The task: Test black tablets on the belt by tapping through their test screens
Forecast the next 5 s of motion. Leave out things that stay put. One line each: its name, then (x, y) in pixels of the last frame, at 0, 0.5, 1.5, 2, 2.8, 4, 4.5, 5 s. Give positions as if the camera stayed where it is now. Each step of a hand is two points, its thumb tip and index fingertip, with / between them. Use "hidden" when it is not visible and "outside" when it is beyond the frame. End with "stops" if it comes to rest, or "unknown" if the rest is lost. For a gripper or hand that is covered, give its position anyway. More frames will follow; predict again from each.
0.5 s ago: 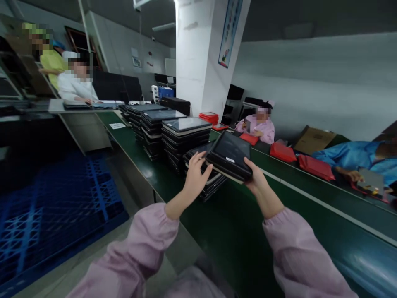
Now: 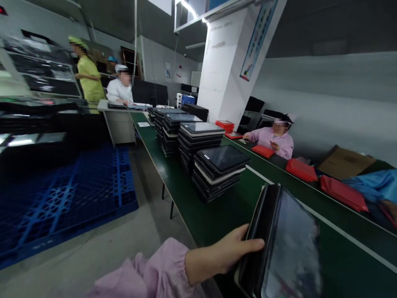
black tablet with white label: (295, 244) outside outside outside outside outside outside outside
black tablet with white label: (256, 242) (272, 281) (263, 263) (265, 260) (263, 257) (263, 257) (263, 257) (243, 258)
left hand: (269, 242)/(266, 234) (257, 255)/(253, 248) (282, 255)/(279, 243) (282, 254)/(278, 245) (282, 255)/(282, 242) (312, 271)/(314, 272) outside (215, 277)/(231, 237)

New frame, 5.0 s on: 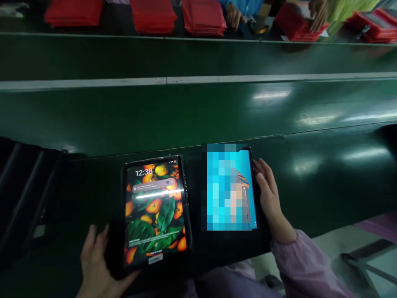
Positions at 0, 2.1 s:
black tablet with white label: (230, 189) (222, 187)
black tablet with white label: (154, 212) (156, 190)
left hand: (142, 262)/(112, 233) (52, 198)/(65, 188)
right hand: (258, 171)/(257, 157) (209, 191)/(202, 186)

